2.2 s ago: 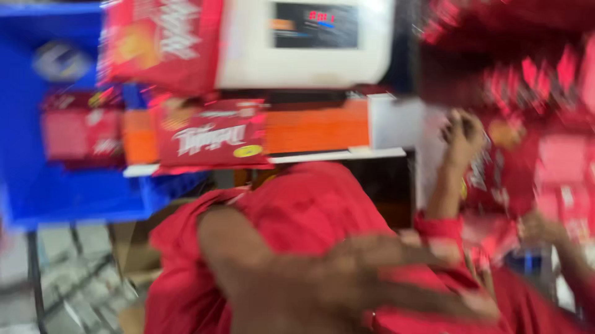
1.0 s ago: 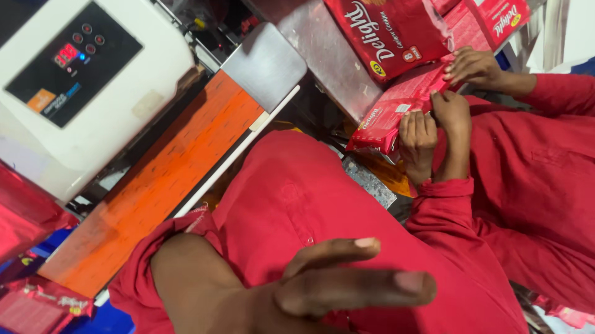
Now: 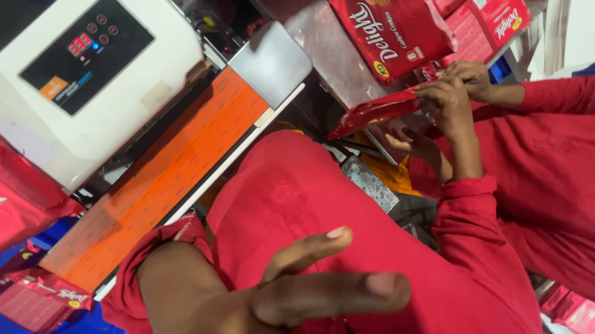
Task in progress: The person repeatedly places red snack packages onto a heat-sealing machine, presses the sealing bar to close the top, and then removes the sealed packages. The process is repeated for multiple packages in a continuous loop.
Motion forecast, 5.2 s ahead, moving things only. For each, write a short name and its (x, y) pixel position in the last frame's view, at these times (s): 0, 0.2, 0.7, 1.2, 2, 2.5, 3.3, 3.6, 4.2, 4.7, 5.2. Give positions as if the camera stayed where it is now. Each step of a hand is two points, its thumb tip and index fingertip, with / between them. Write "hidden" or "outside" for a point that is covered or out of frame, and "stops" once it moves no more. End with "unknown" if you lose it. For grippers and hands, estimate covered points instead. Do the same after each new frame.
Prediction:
red Delight cookie package: (386, 109) (387, 106) (380, 51) (306, 33) (332, 32) (337, 28) (325, 16) (322, 34) (298, 56) (314, 34) (305, 19)
left hand: outside/(372, 277) (415, 329)/(447, 257) (429, 265)/(435, 178) (300, 101)/(246, 47) (292, 70)/(270, 35) (268, 45)/(271, 38) (253, 35)/(257, 27) (242, 62)/(243, 56) (232, 62)/(233, 67) (243, 40)/(245, 39) (230, 28)/(231, 40)
right hand: (423, 104)/(418, 92) (430, 97)/(423, 93) (449, 51)/(446, 43) (344, 10)/(338, 8) (405, 12)/(406, 3) outside outside outside outside outside outside

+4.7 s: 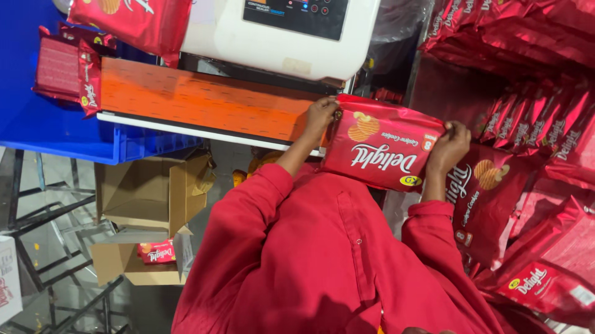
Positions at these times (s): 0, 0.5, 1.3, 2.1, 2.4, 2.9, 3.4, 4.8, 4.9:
red Delight cookie package: (384, 145) (389, 131) (306, 114) (193, 96) (146, 84) (73, 69) (28, 57) hidden hidden
left hand: (341, 97)/(343, 98) (342, 83)/(334, 89) (247, 59)/(237, 67) (140, 80)/(125, 77) (107, 86)/(64, 98) (49, 78)/(20, 97) outside outside outside
right hand: (452, 123)/(451, 118) (459, 106)/(457, 106) (373, 74)/(370, 72) (342, 108)/(353, 106) (318, 99)/(329, 99) (272, 87)/(282, 88) (263, 83)/(272, 84) (352, 215)/(361, 221) (374, 264)/(383, 269)

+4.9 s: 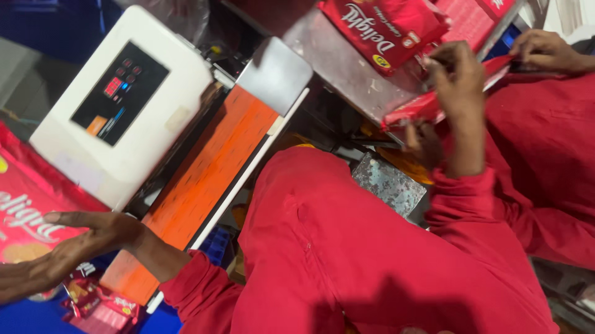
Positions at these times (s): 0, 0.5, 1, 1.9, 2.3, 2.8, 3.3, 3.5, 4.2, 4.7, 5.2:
red Delight cookie package: (442, 97) (438, 91) (426, 26) outside outside (307, 28) (321, 24) (318, 28) (317, 26) outside (314, 14)
left hand: (50, 218)/(19, 271) (169, 113)/(121, 135) (278, 93)/(251, 62) (289, 75)/(271, 40) (319, 63)/(293, 20) (286, 76)/(263, 54) (270, 73)/(268, 67) (268, 68)/(268, 62) (260, 74)/(262, 66) (256, 69)/(261, 60) (246, 65)/(251, 57)
right hand: (430, 62)/(439, 55) (445, 95)/(444, 86) (507, 29)/(504, 25) outside outside (306, 33)/(300, 18) outside outside outside outside outside

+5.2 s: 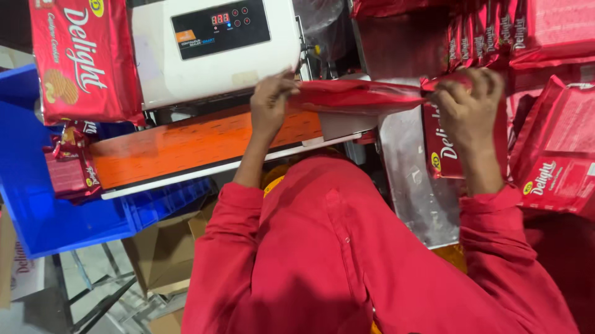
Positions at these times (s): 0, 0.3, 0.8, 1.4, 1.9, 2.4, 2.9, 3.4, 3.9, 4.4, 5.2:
red Delight cookie package: (361, 96) (358, 92) (363, 99) (364, 99) (367, 101) (360, 105) (341, 113) (336, 104) (350, 94) (360, 76) (300, 88)
left hand: (284, 90)/(291, 88) (278, 93)/(286, 90) (290, 94)/(295, 93) (294, 98)/(295, 96) (293, 99)/(295, 98) (292, 97)/(294, 93) (282, 95)/(281, 97) (286, 91)/(285, 99) (298, 84)/(299, 87) (313, 64)/(314, 76) (246, 73)/(242, 81)
right hand: (444, 94)/(446, 100) (446, 91)/(445, 97) (437, 98)/(437, 94) (435, 85)/(439, 79) (442, 90)/(440, 81) (442, 88)/(440, 86) (422, 75)/(417, 73) (392, 56)/(390, 57) (408, 52)/(406, 50) (431, 41)/(427, 37) (360, 29)/(357, 29)

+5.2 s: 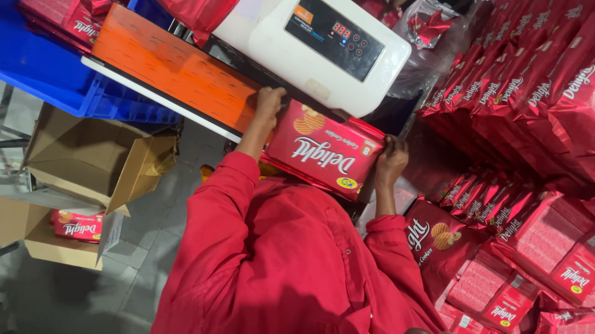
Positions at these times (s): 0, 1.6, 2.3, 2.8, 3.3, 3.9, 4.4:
red Delight cookie package: (324, 148) (32, 16) stops
red Delight cookie package: hidden hidden (359, 285) (365, 204) (365, 205) (341, 193) (339, 193)
left hand: (288, 86)/(280, 90) (278, 125)/(290, 111) (280, 130)/(285, 112) (259, 127)/(264, 110) (307, 184)/(321, 145) (300, 173)/(312, 147) (292, 157)/(308, 153)

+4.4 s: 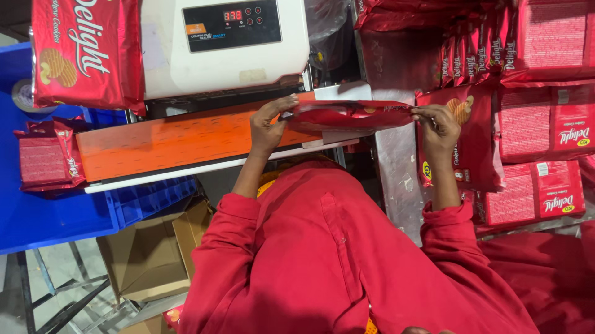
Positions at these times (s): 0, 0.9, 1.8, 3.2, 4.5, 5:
red Delight cookie package: (347, 116) (354, 111) (346, 119) (368, 96) (264, 105) (174, 124)
left hand: (286, 117)/(295, 102) (289, 106)/(295, 98) (298, 94)/(297, 93) (317, 72)/(320, 74) (197, 82)/(196, 88) (236, 124)/(228, 111)
right hand: (419, 114)/(417, 111) (427, 106)/(425, 102) (409, 80)/(405, 77) (422, 58)/(421, 55) (308, 50)/(311, 48) (417, 98)/(430, 93)

